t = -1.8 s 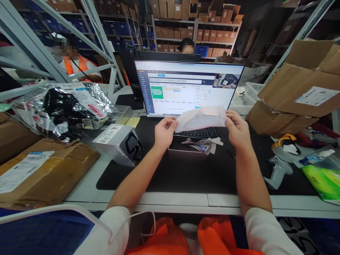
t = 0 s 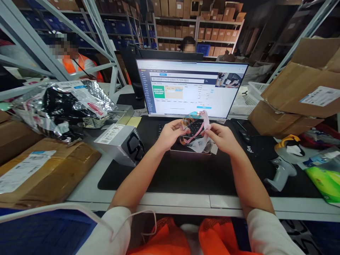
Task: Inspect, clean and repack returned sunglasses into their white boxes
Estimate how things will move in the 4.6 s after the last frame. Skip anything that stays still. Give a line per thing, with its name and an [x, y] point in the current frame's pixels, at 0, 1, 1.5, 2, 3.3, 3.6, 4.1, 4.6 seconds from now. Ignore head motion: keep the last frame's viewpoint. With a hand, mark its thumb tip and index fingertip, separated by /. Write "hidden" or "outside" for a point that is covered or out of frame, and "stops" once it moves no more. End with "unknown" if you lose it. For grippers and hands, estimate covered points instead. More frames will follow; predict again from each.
pink sunglasses with mirrored lens: [195, 127] [172, 105] [190, 121] [196, 129] [189, 120] [183, 116] [188, 124] [193, 127]
white sunglasses sleeve: [200, 145] [183, 145] [188, 143] [193, 140] stops
pale grey cleaning cloth: [214, 148] [214, 148] [214, 148] [214, 148] [214, 148] [214, 148] [211, 142] [221, 118]
left hand: [190, 128]/[186, 127] [167, 113]/[162, 108] [178, 125]/[179, 118] [186, 131]/[188, 120] [182, 121]/[182, 117] [179, 119]/[177, 114] [174, 122]/[178, 115] [181, 128]/[184, 121]
right hand: [205, 131]/[203, 134] [189, 144]/[187, 146] [181, 143]/[186, 143] [193, 132]/[192, 128] [220, 123]/[209, 124] [219, 119]/[213, 125] [212, 132]/[214, 131] [224, 120]/[220, 123]

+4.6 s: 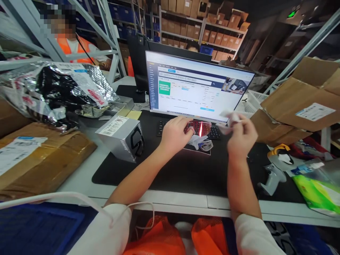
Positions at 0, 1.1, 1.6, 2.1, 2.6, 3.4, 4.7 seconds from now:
pink sunglasses with mirrored lens: [201, 127] [200, 127] [215, 135] [214, 136] [203, 127] [202, 130] [201, 126]
pale grey cleaning cloth: [229, 122] [211, 127] [238, 128] [228, 130] [208, 134] [211, 125] [215, 129]
left hand: [189, 127]/[192, 121] [187, 128]/[189, 121] [203, 141]/[204, 125] [217, 154]/[210, 127] [208, 138]/[201, 122] stops
right hand: [232, 124]/[228, 126] [216, 129]/[211, 128] [246, 122]/[238, 125] [231, 119]/[226, 124] [213, 142]/[207, 137] [211, 136]/[205, 130] [220, 137]/[213, 135]

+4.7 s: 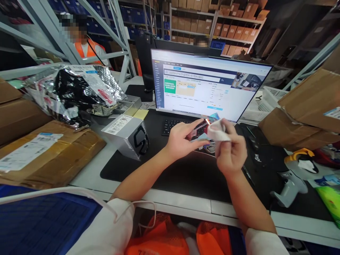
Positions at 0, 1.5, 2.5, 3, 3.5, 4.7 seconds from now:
pink sunglasses with mirrored lens: [205, 127] [216, 138] [216, 137] [203, 131] [202, 129] [217, 136]
pale grey cleaning cloth: [218, 131] [245, 136] [238, 137] [212, 141] [214, 128] [246, 137]
left hand: [210, 142]/[204, 120] [208, 158]/[211, 128] [215, 155]/[212, 126] [207, 141]/[204, 120] [205, 141]/[202, 122] [209, 149]/[210, 123]
right hand: [224, 140]/[217, 137] [261, 122]/[254, 126] [250, 122]/[243, 127] [215, 145]/[210, 146] [215, 142]/[211, 145] [265, 125]/[254, 128]

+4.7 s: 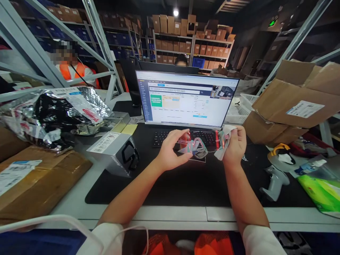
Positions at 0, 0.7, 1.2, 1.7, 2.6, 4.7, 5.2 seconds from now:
pink sunglasses with mirrored lens: [199, 142] [197, 143] [180, 138] [180, 135] [190, 141] [186, 141] [169, 128]
pale grey cleaning cloth: [224, 140] [211, 138] [194, 132] [190, 130] [230, 131] [217, 146] [219, 159]
left hand: [193, 155]/[191, 131] [183, 143]/[189, 134] [180, 137]/[182, 130] [180, 136]/[181, 130] [184, 144]/[185, 135] [179, 141]/[184, 135] [179, 133]/[178, 127]
right hand: [235, 128]/[229, 132] [220, 135]/[217, 136] [195, 145]/[191, 146] [192, 141]/[188, 139] [252, 127]/[246, 131] [219, 140]/[219, 143] [222, 130]/[220, 132]

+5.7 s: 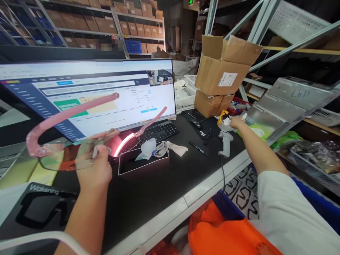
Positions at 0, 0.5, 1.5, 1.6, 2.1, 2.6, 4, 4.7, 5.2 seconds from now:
pink sunglasses with mirrored lens: [93, 145] [108, 144] [128, 147] [127, 149] [119, 138] [98, 136] [122, 151] [119, 141] [131, 141]
white tissue wipe: [227, 121] [205, 110] [142, 135] [129, 140] [131, 136] [135, 134] [133, 157] [138, 143] [125, 153]
left hand: [108, 142]/[107, 136] [112, 147]/[120, 138] [125, 150]/[120, 138] [128, 150]/[122, 140] [119, 143]/[117, 139] [89, 142]/[88, 137] [118, 150]/[135, 147] [102, 151]/[97, 142] [116, 153]/[116, 140]
right hand: [223, 113]/[226, 113] [208, 101]/[210, 106] unknown

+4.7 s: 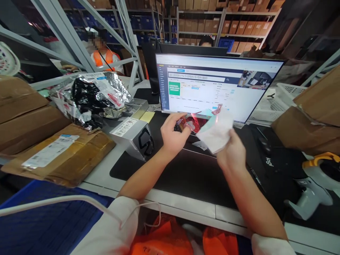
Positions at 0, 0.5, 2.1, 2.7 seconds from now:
pink sunglasses with mirrored lens: [199, 123] [207, 127] [214, 151] [202, 157]
white tissue wipe: [216, 132] [202, 134] [268, 122] [212, 128]
left hand: [187, 124]/[189, 116] [193, 130]/[198, 120] [215, 142]/[224, 151] [205, 146]/[210, 164]
right hand: [231, 126]/[220, 121] [201, 140]/[196, 133] [273, 133]/[270, 111] [215, 145]/[207, 133]

